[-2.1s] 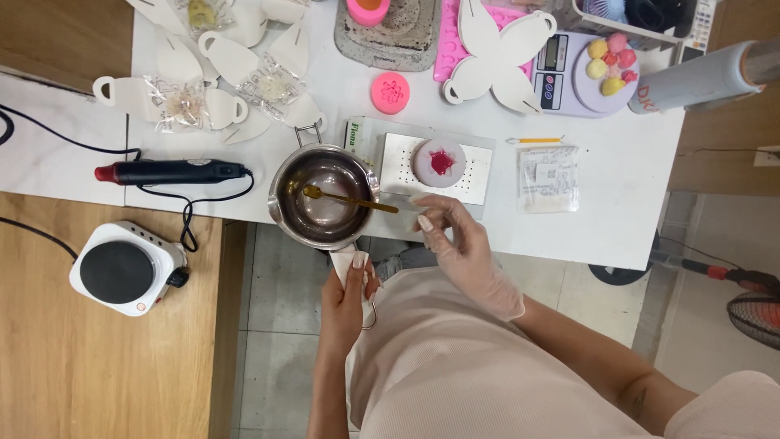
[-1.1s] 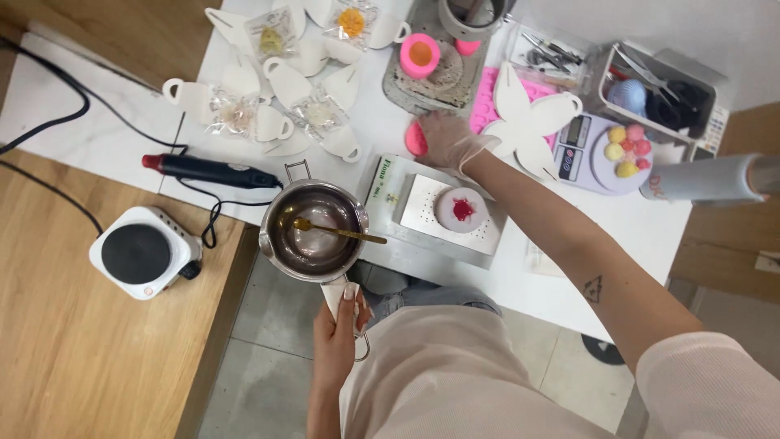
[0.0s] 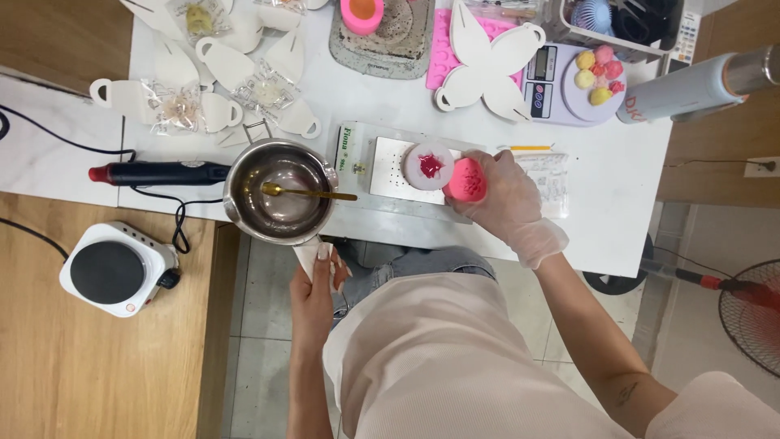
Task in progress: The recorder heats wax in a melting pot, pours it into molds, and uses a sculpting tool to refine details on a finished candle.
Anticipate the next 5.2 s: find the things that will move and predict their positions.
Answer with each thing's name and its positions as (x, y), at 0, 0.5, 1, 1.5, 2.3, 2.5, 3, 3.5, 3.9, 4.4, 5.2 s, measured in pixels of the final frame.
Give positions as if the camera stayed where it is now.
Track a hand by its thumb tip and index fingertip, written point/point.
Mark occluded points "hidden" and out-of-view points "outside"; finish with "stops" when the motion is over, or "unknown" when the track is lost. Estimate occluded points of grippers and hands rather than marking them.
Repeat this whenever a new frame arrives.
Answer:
steel melting pot with wire handle: (280, 191) (281, 194) (275, 199) (294, 196) (198, 217) (142, 248) (86, 298) (94, 287) (97, 280) (107, 283) (88, 298)
gold stirring spoon: (308, 193) (309, 195) (305, 198) (292, 188) (183, 246) (161, 258) (110, 285) (116, 275) (116, 268) hidden hidden
white paper tissue: (310, 256) (313, 256) (314, 258) (339, 244) (283, 238) (237, 259) (176, 292) (179, 282) (190, 276) (200, 289) (171, 304)
round pink silicone flower mold: (466, 179) (461, 179) (501, 174) stops
translucent white round mold with red center: (429, 166) (429, 166) (413, 162) (326, 175) (167, 231) (96, 259) (38, 296) (17, 318) (35, 309) (44, 312) (69, 295)
left hand: (321, 252)/(339, 265) (325, 252)/(343, 264) (323, 253)/(342, 261) (352, 240)/(366, 257) (291, 241)/(313, 245) (245, 258)/(269, 260) (178, 287)/(200, 286) (182, 280)/(202, 275) (168, 282)/(198, 262) (177, 291)/(203, 274) (161, 311)/(183, 301)
right hand: (447, 200)/(463, 157) (440, 210)/(470, 140) (408, 186)/(425, 139) (350, 197)/(331, 120) (205, 191)/(159, 200) (150, 229)/(107, 249) (106, 272)/(27, 278) (84, 304)/(8, 281) (99, 298)/(19, 284) (80, 300)/(23, 279) (100, 295)/(54, 267)

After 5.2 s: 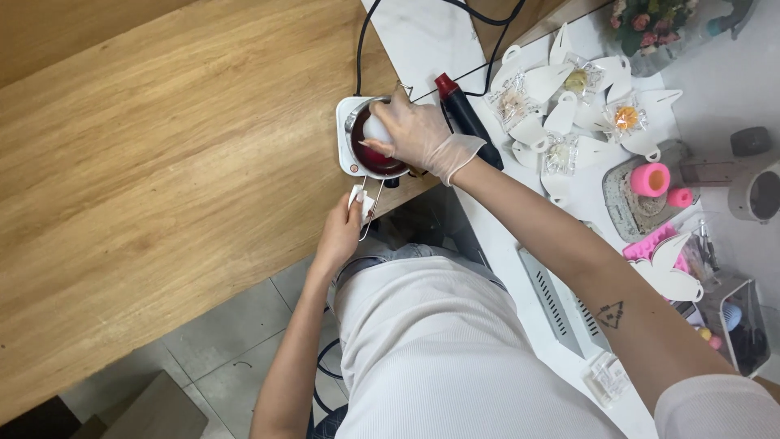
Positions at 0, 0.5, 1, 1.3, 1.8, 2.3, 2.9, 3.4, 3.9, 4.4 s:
steel melting pot with wire handle: (378, 144) (378, 146) (382, 145) (384, 145) (381, 146) (392, 167) stops
white paper tissue: (362, 200) (364, 202) (366, 199) (366, 200) (363, 200) (313, 210) (328, 238) (457, 247) (616, 316) (603, 325)
round pink silicone flower mold: (641, 348) (641, 348) (641, 348) (641, 348) (641, 348) (641, 348) (641, 348) (641, 348) (641, 348) (648, 367)
translucent white round mold with red center: (378, 130) (384, 124) (392, 115) (393, 113) (390, 117) (392, 122) (453, 123) (567, 195) (647, 314) (636, 324)
left hand: (357, 197)/(364, 207) (359, 199)/(362, 201) (359, 198)/(361, 200) (360, 198)/(362, 200) (359, 196)/(358, 199) (305, 203)/(313, 201) (323, 232)/(337, 223) (485, 251)/(470, 244) (632, 353)/(645, 285) (613, 346)/(626, 303)
right hand: (365, 148)/(375, 106) (372, 128)/(384, 96) (380, 120)/(394, 97) (381, 114)/(395, 99) (375, 118)/(394, 96) (379, 103)/(394, 109) (480, 99)/(430, 105) (615, 195)/(567, 171) (685, 320)/(631, 283) (690, 362)/(658, 340)

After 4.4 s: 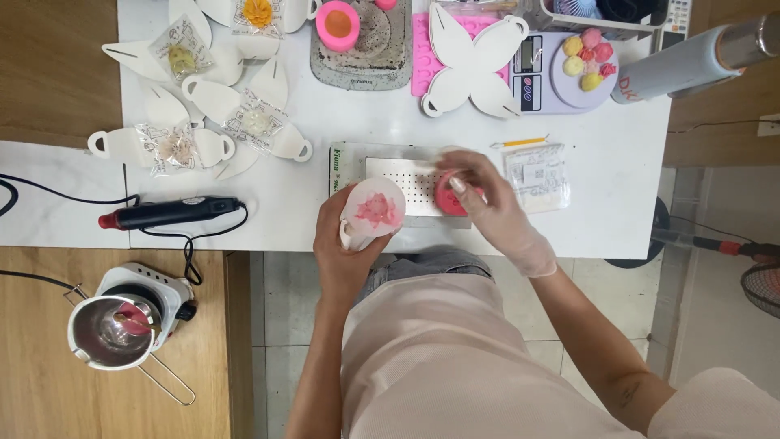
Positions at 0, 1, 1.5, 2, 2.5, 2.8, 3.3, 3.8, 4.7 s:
white paper tissue: (352, 237) (359, 212) (333, 229) (319, 247) (306, 214) (311, 210) (332, 193) (281, 220) (254, 262)
round pink silicone flower mold: (457, 194) (456, 179) (428, 164) stops
translucent white round mold with red center: (374, 207) (392, 166) (392, 166) (392, 166) (392, 166) (396, 141) (391, 142) (291, 182) (266, 230)
left hand: (391, 232)/(356, 188) (386, 208)/(365, 185) (298, 212)/(334, 193) (288, 239)/(324, 206) (291, 198)/(304, 175) (279, 189)/(313, 171) (292, 176)/(324, 161) (267, 231)/(265, 187) (234, 252)/(255, 221)
right hand: (458, 181)/(440, 164) (444, 204)/(463, 152) (392, 231)/(392, 212) (330, 264)/(328, 224) (357, 214)/(352, 169) (401, 197)/(403, 99) (381, 168)/(391, 111) (288, 211)/(298, 137) (263, 268)/(228, 203)

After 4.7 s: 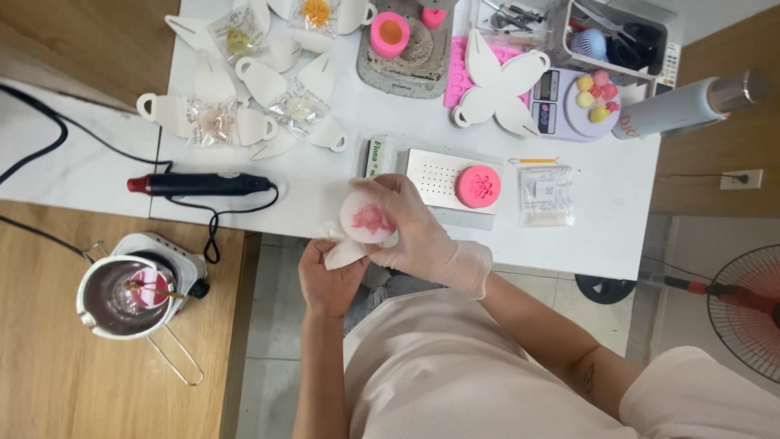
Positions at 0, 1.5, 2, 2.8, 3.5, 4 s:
white paper tissue: (342, 250) (405, 238) (327, 312) (174, 399) (151, 401) (183, 349)
translucent white round mold with red center: (368, 216) (437, 210) (336, 294) (173, 397) (134, 398) (158, 360)
left hand: (328, 238)/(347, 213) (386, 216)/(408, 192) (306, 288)/(329, 261) (126, 407)/(192, 350) (121, 398)/(141, 344) (159, 336)/(182, 307)
right hand: (369, 246)/(360, 180) (450, 243)/(452, 167) (347, 337)/(322, 276) (187, 428)/(125, 400) (139, 435)/(72, 397) (144, 418)/(72, 379)

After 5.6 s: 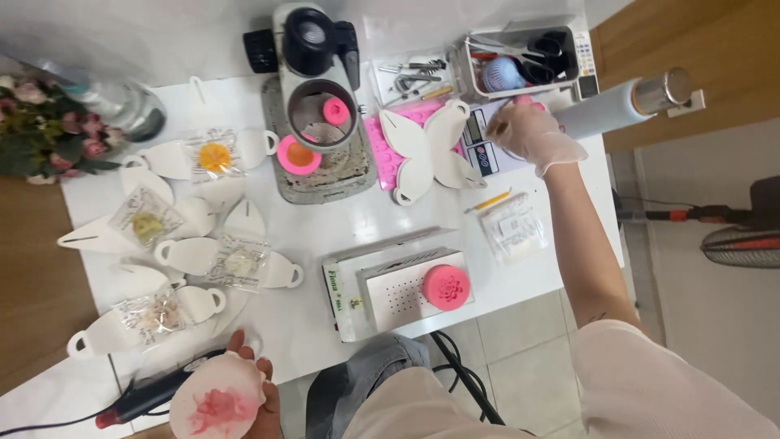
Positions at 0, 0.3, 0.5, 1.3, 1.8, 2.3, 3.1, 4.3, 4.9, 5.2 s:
white paper tissue: hidden hidden (284, 365) outside hidden hidden outside outside outside outside
translucent white round mold with red center: hidden hidden (257, 343) outside outside outside outside outside outside outside
yellow sculpting tool with white tips: (490, 201) (491, 214) (499, 228) outside outside outside outside outside outside outside
right hand: (491, 138)/(490, 135) (501, 218)/(497, 202) (504, 227)/(505, 215) (201, 438)/(218, 438) outside outside outside outside outside outside

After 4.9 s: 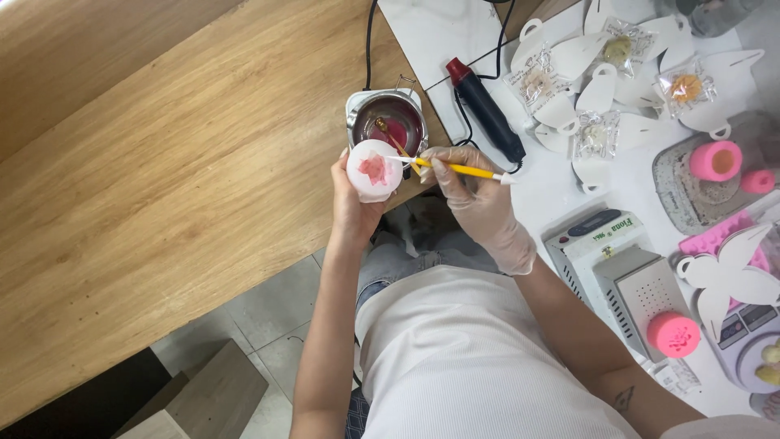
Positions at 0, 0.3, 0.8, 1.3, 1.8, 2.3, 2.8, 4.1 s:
white paper tissue: (372, 198) (379, 203) (391, 212) (405, 222) (407, 221) (408, 221) (407, 218) (400, 221)
translucent white round mold with red center: (374, 168) (394, 182) (410, 191) stops
yellow sculpting tool with white tips: (453, 168) (478, 173) (471, 195) (462, 199) (464, 186) (473, 180) (469, 186) (468, 150)
left hand: (340, 154)/(378, 147) (362, 161)/(399, 159) (378, 169)/(420, 173) (379, 169)/(420, 173) (384, 167)/(424, 175) (384, 168)/(426, 171) (383, 167)/(423, 170) (384, 162)/(420, 175)
right hand: (436, 167)/(432, 160) (459, 174)/(455, 170) (442, 196)/(449, 187) (438, 197)/(442, 191) (437, 185)/(440, 181) (459, 172)/(451, 170) (451, 176)/(446, 175) (447, 153)/(438, 162)

